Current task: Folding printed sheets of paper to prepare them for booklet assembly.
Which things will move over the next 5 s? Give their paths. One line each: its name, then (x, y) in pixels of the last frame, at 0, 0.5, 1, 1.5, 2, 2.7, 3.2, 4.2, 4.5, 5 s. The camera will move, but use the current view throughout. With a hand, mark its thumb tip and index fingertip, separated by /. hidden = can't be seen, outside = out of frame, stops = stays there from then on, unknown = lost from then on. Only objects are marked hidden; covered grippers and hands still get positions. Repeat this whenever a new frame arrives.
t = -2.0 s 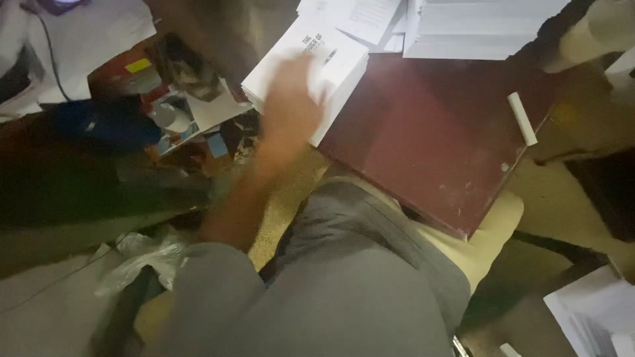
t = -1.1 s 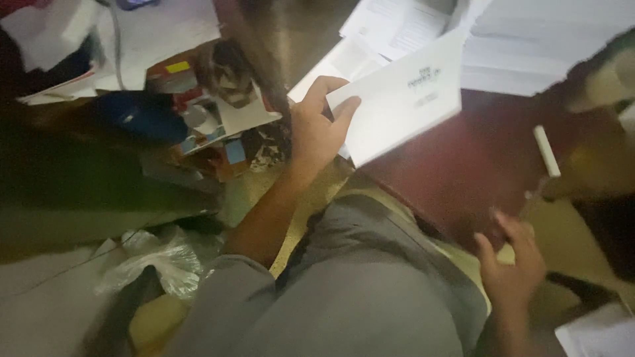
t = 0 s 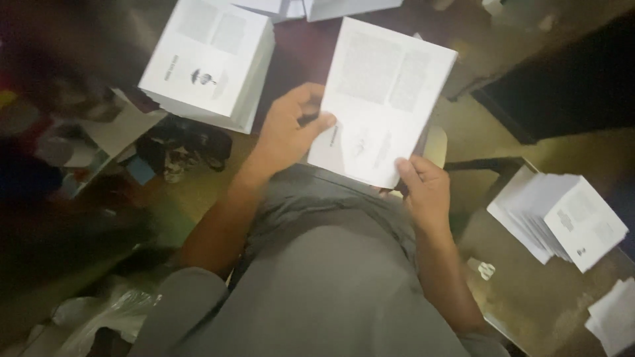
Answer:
folded printed sheet: (381, 103) (383, 102) (390, 116) (402, 133) (386, 132) (365, 112) (366, 105) (378, 132) (388, 140) (372, 118)
left hand: (338, 114)/(337, 96) (337, 119)/(332, 99) (346, 135)/(352, 123) (349, 146)/(369, 144) (358, 147)/(369, 144) (352, 130)/(324, 114) (333, 138)/(314, 116) (337, 141)/(342, 131) (337, 149)/(345, 135) (334, 149)/(340, 155)
right hand: (402, 161)/(391, 161) (395, 163)/(394, 159) (448, 132)/(455, 125) (471, 129)/(477, 122) (474, 116)/(467, 123) (445, 136)/(453, 127) (460, 122)/(458, 118) (416, 134)/(423, 120) (419, 116)/(414, 107) (399, 108)/(400, 95)

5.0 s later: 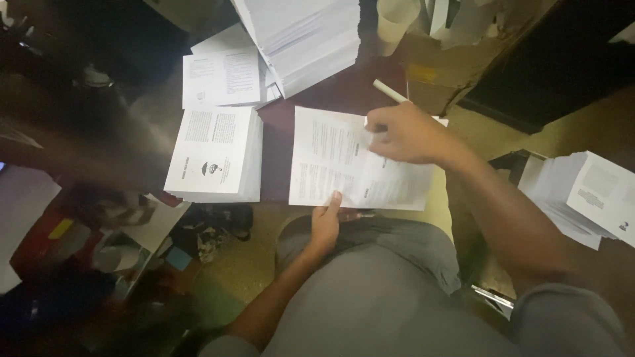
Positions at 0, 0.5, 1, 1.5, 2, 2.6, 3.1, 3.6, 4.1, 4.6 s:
folded printed sheet: (359, 161) (343, 175) (360, 168) (363, 176) (365, 172) (372, 168) (343, 125) (345, 133) (367, 159) (361, 165)
left hand: (337, 195)/(345, 199) (359, 247)/(384, 232) (384, 188)/(386, 151) (381, 173)/(379, 137) (382, 164)/(376, 127) (358, 185)/(349, 147) (298, 134)/(323, 122) (323, 174)/(315, 158) (340, 175)/(330, 144) (359, 175)/(367, 157)
right hand: (374, 148)/(372, 137) (394, 226)/(374, 215) (401, 244)/(388, 237) (410, 235)/(400, 233) (424, 236)/(407, 235) (436, 239)/(425, 232) (339, 103)/(342, 101) (320, 107)/(329, 106) (449, 231)/(433, 228) (417, 234)/(412, 232)

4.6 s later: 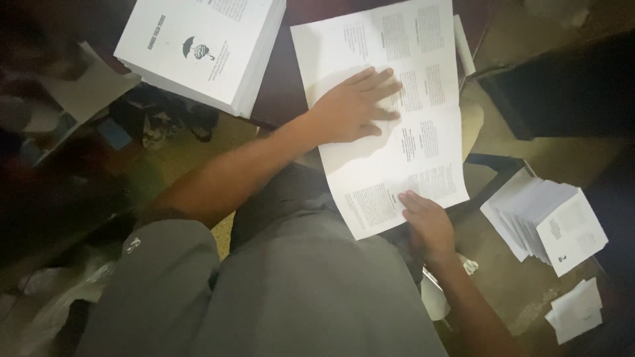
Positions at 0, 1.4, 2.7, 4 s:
folded printed sheet: (385, 119) (384, 74) (374, 59) (375, 60)
left hand: (381, 132)/(398, 114) (365, 98)/(357, 61) (303, 83)/(327, 48) (324, 86)/(326, 51)
right hand: (407, 214)/(403, 211) (388, 39)/(394, 43) (363, 24)/(373, 24) (363, 22)/(372, 24)

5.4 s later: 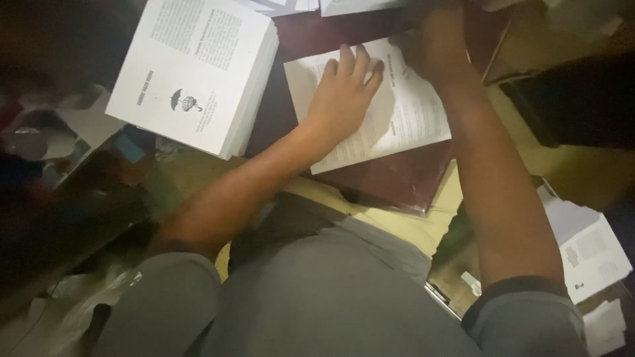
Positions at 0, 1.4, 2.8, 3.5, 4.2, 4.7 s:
white creasing stick: hidden (369, 162) (350, 172) hidden hidden hidden
left hand: (357, 95)/(375, 62) (392, 118)/(381, 73) (401, 121)/(393, 62) (401, 121)/(395, 63) stops
right hand: (394, 31)/(397, 35) (401, 151)/(376, 155) (343, 179)/(343, 194) (325, 215)/(337, 215) (360, 172)/(352, 169) (442, 147)/(445, 134)

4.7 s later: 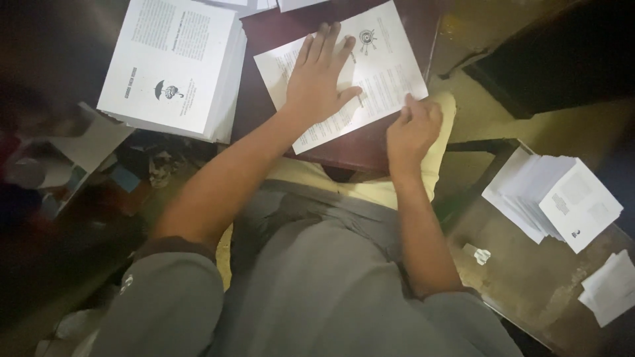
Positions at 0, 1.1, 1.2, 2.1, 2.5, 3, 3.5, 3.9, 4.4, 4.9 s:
folded printed sheet: (342, 75) (325, 74) (330, 69) (332, 71) (335, 89) (346, 128) (341, 119) (344, 129) (340, 126) (339, 123)
white creasing stick: hidden hidden hidden (430, 68) (428, 59) (426, 45) stops
left hand: (361, 89)/(352, 40) (355, 95)/(363, 69) (355, 96)/(366, 69) (361, 89)/(333, 39) (365, 97)/(340, 44) (364, 141)/(393, 112) (301, 172)/(307, 151) (301, 160)/(299, 150) (304, 165)/(304, 158) (302, 163)/(303, 158)
right hand: (409, 111)/(409, 98) (403, 86)/(409, 82) (383, 101)/(385, 93) (430, 87)/(434, 83) (441, 8)/(434, 4) (415, 54)/(429, 56) (368, 200)/(368, 169) (374, 190)/(370, 170) (381, 187)/(368, 169) (381, 186)/(368, 170)

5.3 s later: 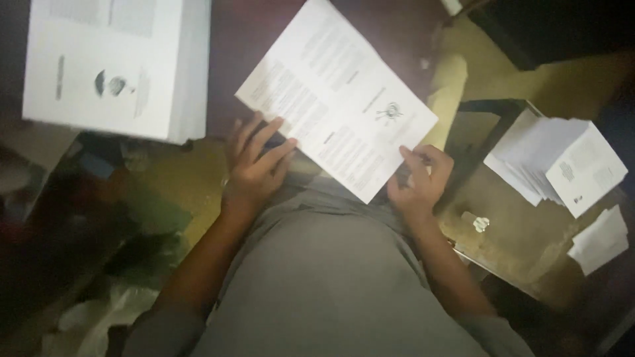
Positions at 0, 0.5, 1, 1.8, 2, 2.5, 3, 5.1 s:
folded printed sheet: (337, 99) (341, 100) (344, 119) (359, 140) (349, 146) (332, 112) (328, 139) (302, 92)
left hand: (292, 150)/(294, 144) (293, 152)/(294, 146) (295, 160)/(294, 154) (309, 129)/(306, 120) (293, 134)/(295, 119) (270, 118)/(272, 92) (269, 132)/(267, 108) (251, 97)/(233, 89)
right hand: (393, 164)/(400, 150) (386, 156)/(390, 149) (396, 166)/(392, 167) outside outside outside (556, 305)/(543, 226) (634, 136)/outside

